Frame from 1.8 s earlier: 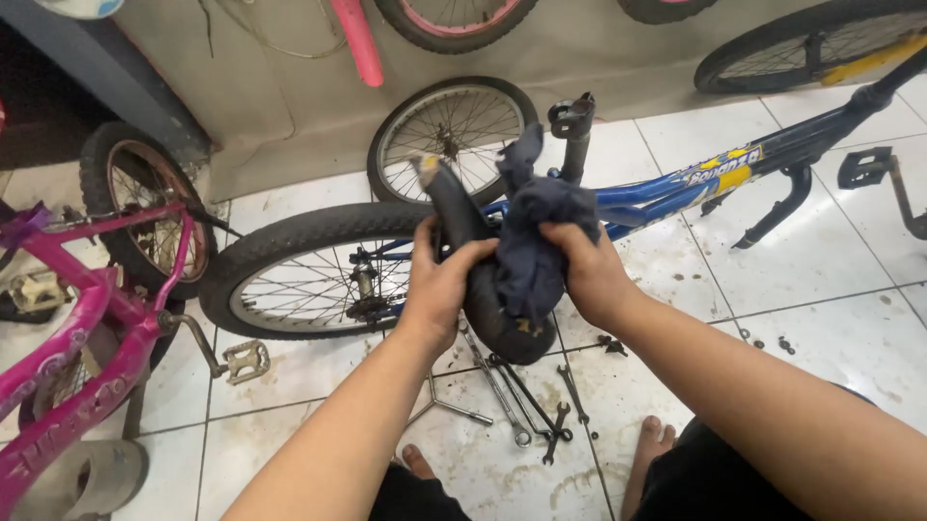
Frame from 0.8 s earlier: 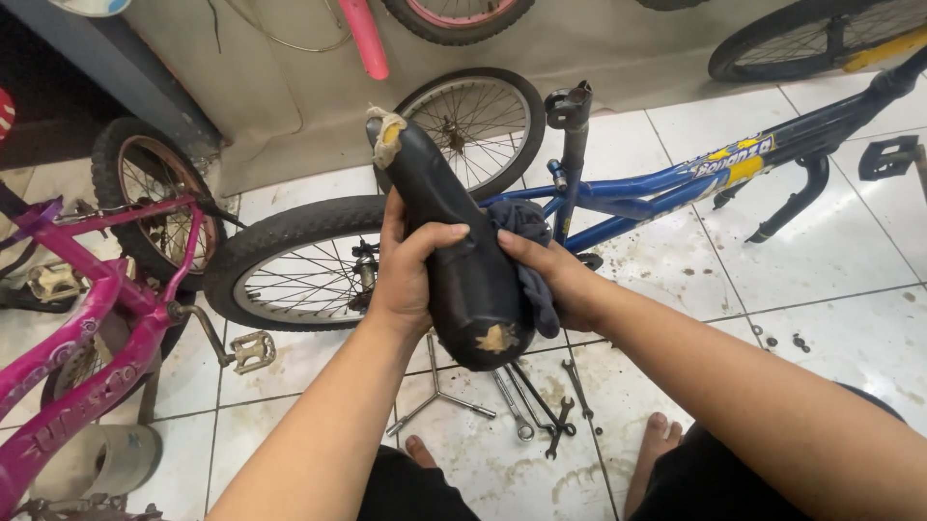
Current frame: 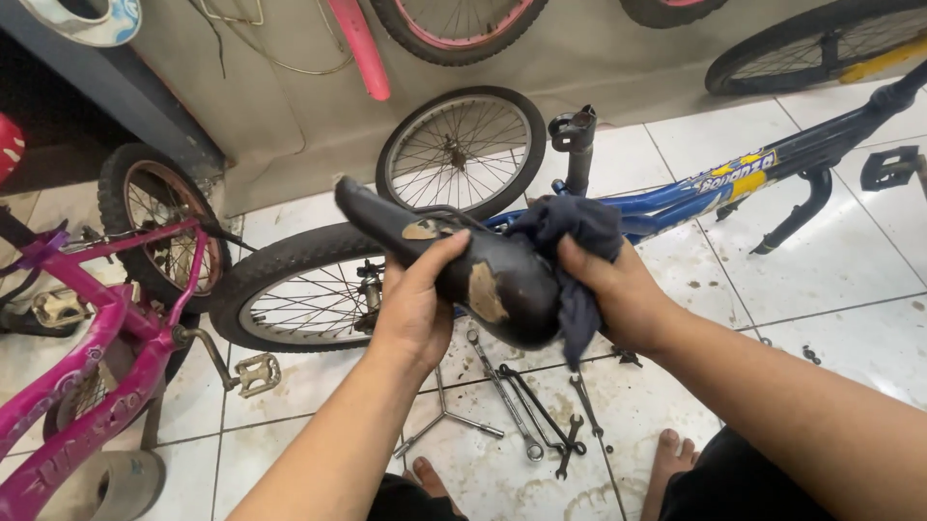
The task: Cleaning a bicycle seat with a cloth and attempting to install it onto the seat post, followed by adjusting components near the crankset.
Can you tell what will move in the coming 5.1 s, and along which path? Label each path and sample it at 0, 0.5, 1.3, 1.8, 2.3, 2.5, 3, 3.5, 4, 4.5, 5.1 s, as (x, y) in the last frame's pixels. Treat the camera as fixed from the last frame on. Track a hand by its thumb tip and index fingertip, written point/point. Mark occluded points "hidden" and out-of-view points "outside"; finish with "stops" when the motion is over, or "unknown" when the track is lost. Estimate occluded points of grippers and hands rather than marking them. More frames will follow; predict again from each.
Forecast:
worn black bicycle seat: (463, 268) (475, 279) (471, 297) (453, 283) (446, 282) (440, 268) (411, 260) (421, 264) (429, 264) (408, 264) (479, 288)
dark blue cloth: (577, 253) (542, 295) (582, 240) (507, 279) (511, 291) (497, 286) (502, 292) (521, 271) (488, 285) (559, 264) (508, 293)
left hand: (475, 228)/(438, 220) (497, 249)/(473, 236) (446, 231)/(473, 239) (431, 236)/(439, 222) (428, 236)/(415, 221) (403, 219)/(402, 205) (373, 219)/(354, 205) (375, 216)/(392, 220) (391, 216)/(415, 219) (324, 214)/(359, 208) (461, 247)/(474, 225)
right hand: (536, 236)/(528, 207) (500, 298)/(503, 260) (571, 246)/(629, 158) (539, 321)/(492, 260) (522, 306)/(510, 287) (506, 299)/(506, 269) (543, 324)/(518, 309) (494, 321)/(487, 261) (519, 307)/(498, 266) (581, 264)/(563, 236) (534, 286)/(520, 253)

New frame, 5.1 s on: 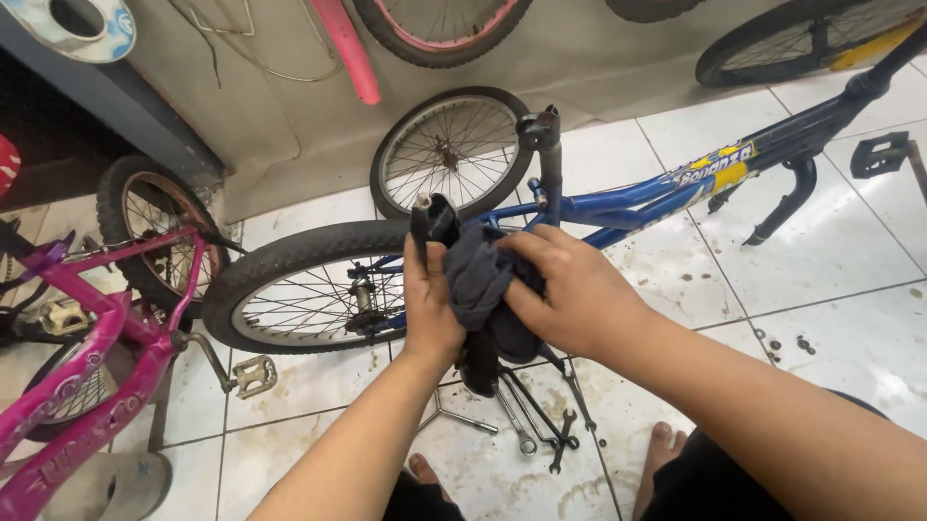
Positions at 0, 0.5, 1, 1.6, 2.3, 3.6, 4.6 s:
worn black bicycle seat: (456, 282) (430, 278) (420, 277) (439, 272) (412, 259) (404, 263) (411, 267)
dark blue cloth: (485, 287) (565, 274) (600, 248) (480, 291) (476, 273) (493, 293) (496, 302)
left hand: (437, 243)/(452, 222) (331, 212)/(413, 206) (321, 209)/(404, 212) (379, 231)/(425, 221) (325, 206)/(347, 192) (294, 204)/(367, 195) (295, 206)/(363, 197)
right hand: (509, 280)/(497, 247) (568, 239)/(565, 238) (634, 167)/(616, 168) (474, 330)/(451, 254) (456, 328)/(436, 276) (495, 297)/(492, 297) (488, 291)/(495, 296)

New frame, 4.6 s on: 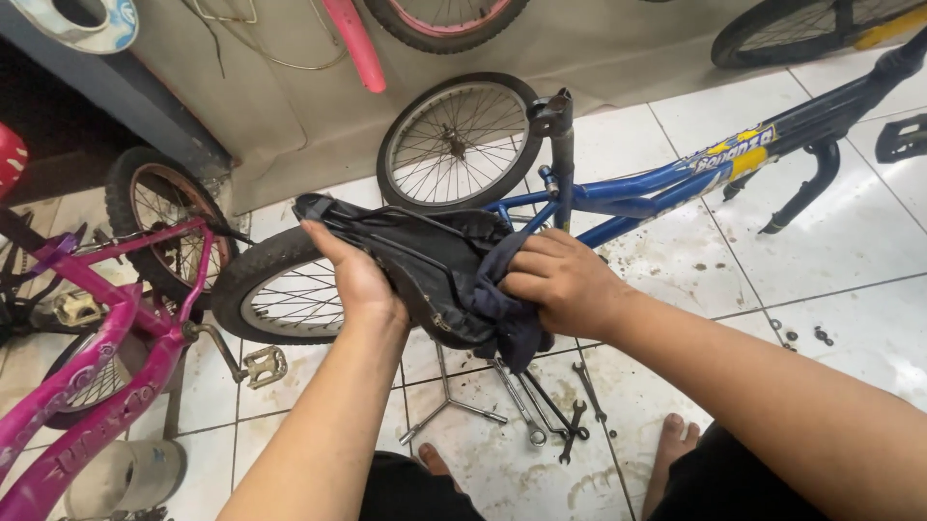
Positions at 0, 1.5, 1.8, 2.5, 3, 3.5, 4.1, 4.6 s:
worn black bicycle seat: (423, 260) (531, 232) (523, 236) (519, 201) (516, 199) (514, 208) (528, 204) (505, 180)
dark blue cloth: (510, 297) (617, 267) (607, 267) (613, 257) (590, 248) (605, 250) (613, 240) (581, 186)
red lighter: hidden hidden hidden (595, 226) (545, 239) (557, 245) (625, 204) (727, 129)
right hand: (502, 285)/(508, 290) (593, 281)/(599, 243) (584, 276)/(588, 241) (607, 255)/(599, 235) (585, 248)/(562, 218) (572, 263)/(571, 209) (683, 228)/(645, 165) (716, 151)/(698, 128)

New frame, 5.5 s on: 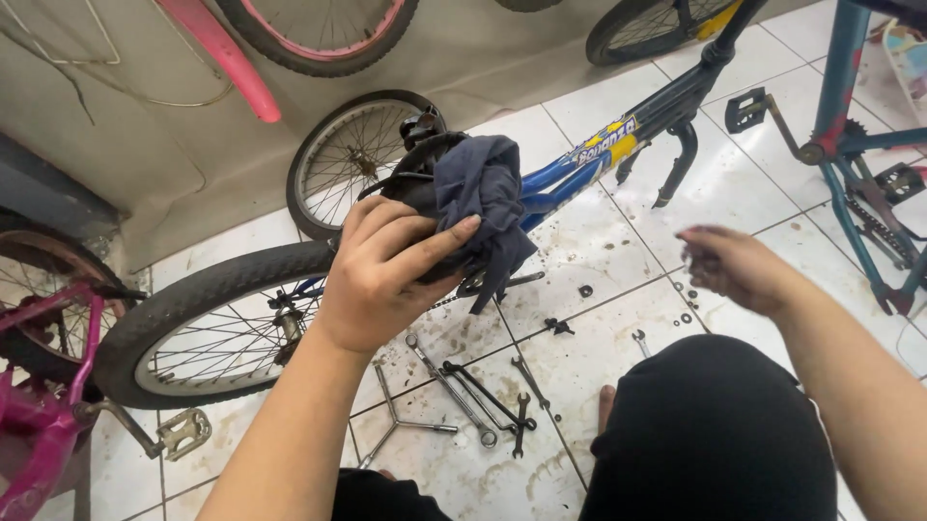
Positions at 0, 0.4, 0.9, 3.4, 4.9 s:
red lighter: (692, 249) (746, 280) (803, 313) hidden hidden
left hand: (470, 254)/(468, 225) (477, 260)/(474, 225) (476, 259)/(475, 228) (481, 248)/(478, 220) (489, 254)/(480, 215)
right hand: (686, 239)/(676, 239) (773, 363)/(776, 349) (809, 305)/(798, 304) unknown

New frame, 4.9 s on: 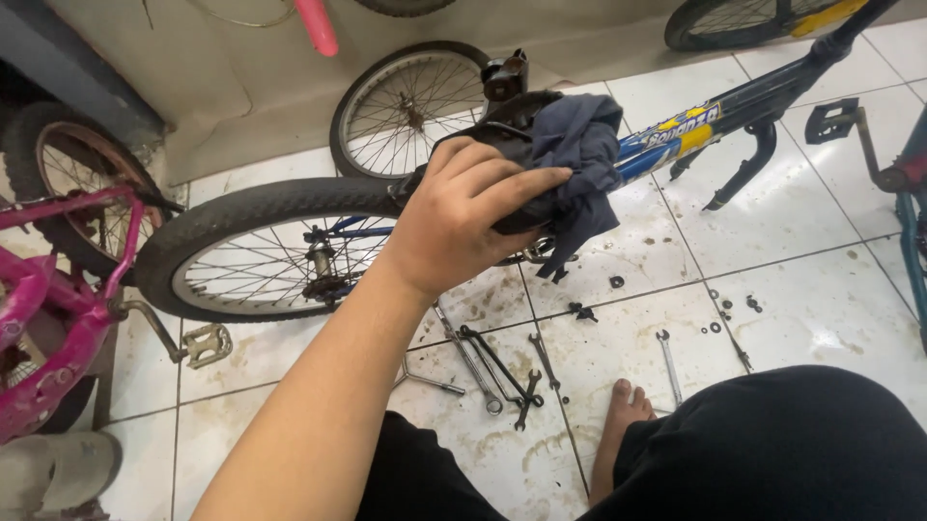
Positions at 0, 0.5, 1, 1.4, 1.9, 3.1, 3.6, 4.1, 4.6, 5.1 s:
worn black bicycle seat: (500, 152) (503, 162) (476, 175) (381, 182) (345, 177) (340, 177) (347, 173) (370, 207) (394, 223) (394, 212)
dark blue cloth: (577, 166) (601, 211) (573, 222) (506, 225) (487, 183) (443, 191) (449, 201) (498, 171) (481, 229) (482, 216)
left hand: (553, 218)/(560, 172) (567, 220)/(596, 217) (412, 140)/(313, 95) (286, 116)/(346, 107) (241, 120)/(297, 117) (259, 119)/(313, 117) (242, 117)/(283, 113) (326, 106)/(346, 128) (382, 129)/(407, 162) (375, 115)/(395, 147)

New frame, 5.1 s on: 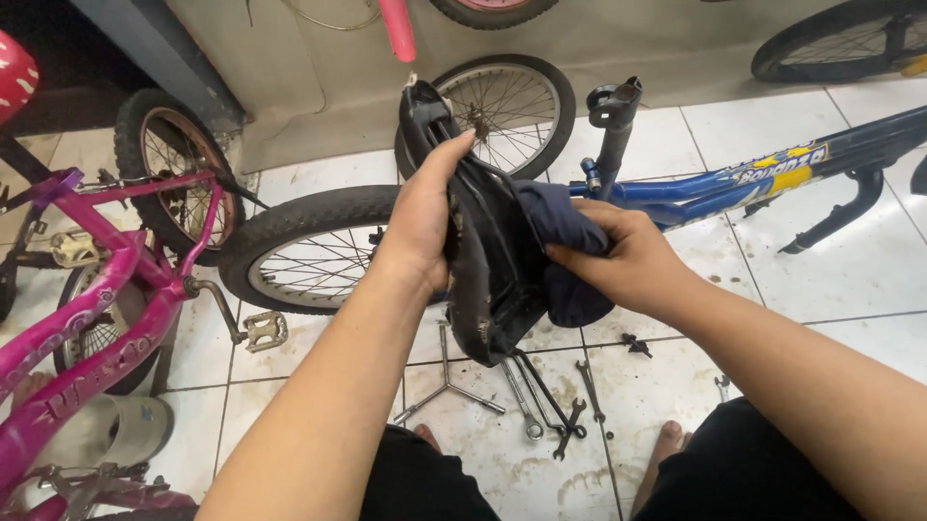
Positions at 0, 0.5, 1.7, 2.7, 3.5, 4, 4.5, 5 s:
worn black bicycle seat: (478, 234) (482, 234) (430, 212) (438, 218) (490, 306) (492, 298) (502, 282) (485, 299)
dark blue cloth: (565, 246) (563, 244) (549, 232) (536, 266) (549, 251) (584, 224) (571, 245) (573, 231)
left hand: (476, 139)/(485, 169) (485, 137)/(478, 158) (392, 125)/(398, 149) (374, 145)/(411, 149) (555, 264)/(555, 244) (529, 267)/(534, 258) (555, 283)/(521, 245) (477, 289)/(459, 239)
right hand: (541, 252)/(540, 223) (547, 244)/(553, 227) (550, 241)/(547, 213) (539, 267)/(529, 260) (530, 225)/(531, 204) (631, 160)/(593, 162) (534, 241)/(537, 206) (563, 251)/(564, 225)

